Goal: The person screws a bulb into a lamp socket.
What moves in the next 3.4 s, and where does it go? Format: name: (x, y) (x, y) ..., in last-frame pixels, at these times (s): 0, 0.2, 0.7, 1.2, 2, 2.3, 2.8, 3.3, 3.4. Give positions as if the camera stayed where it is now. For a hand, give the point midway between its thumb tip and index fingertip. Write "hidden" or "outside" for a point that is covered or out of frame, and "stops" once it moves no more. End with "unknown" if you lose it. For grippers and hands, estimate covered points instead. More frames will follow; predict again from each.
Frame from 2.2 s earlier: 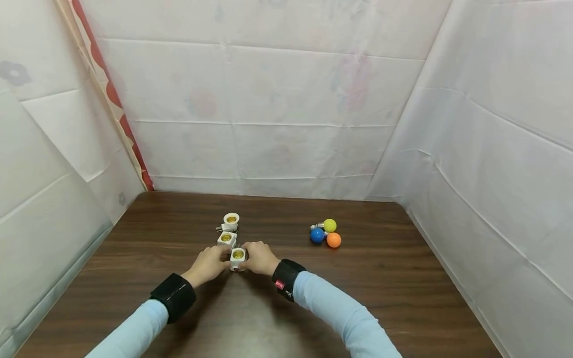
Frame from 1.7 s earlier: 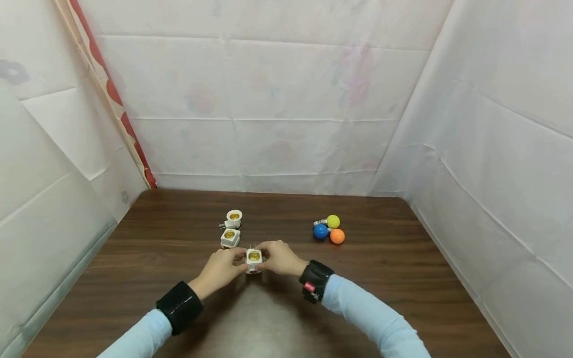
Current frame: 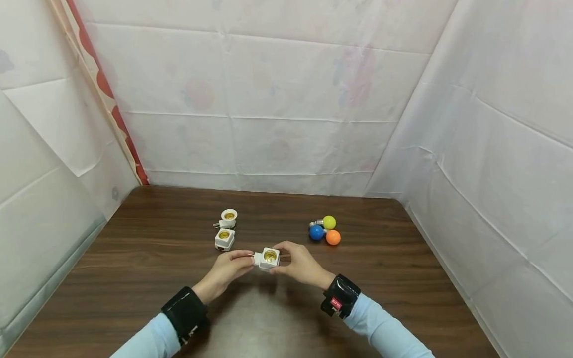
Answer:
left hand: (245, 258) (248, 260) (255, 263) (256, 265) (256, 260) stops

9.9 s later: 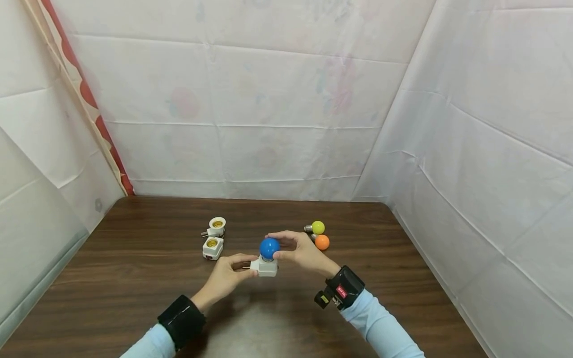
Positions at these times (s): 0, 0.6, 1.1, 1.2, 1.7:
square white lamp socket: (266, 268) (265, 269) (267, 265) (267, 263) (269, 255)
blue light bulb: (269, 249) (268, 249) (270, 246) (270, 244) (272, 237)
left hand: (250, 266) (248, 267) (249, 263) (250, 261) (252, 255)

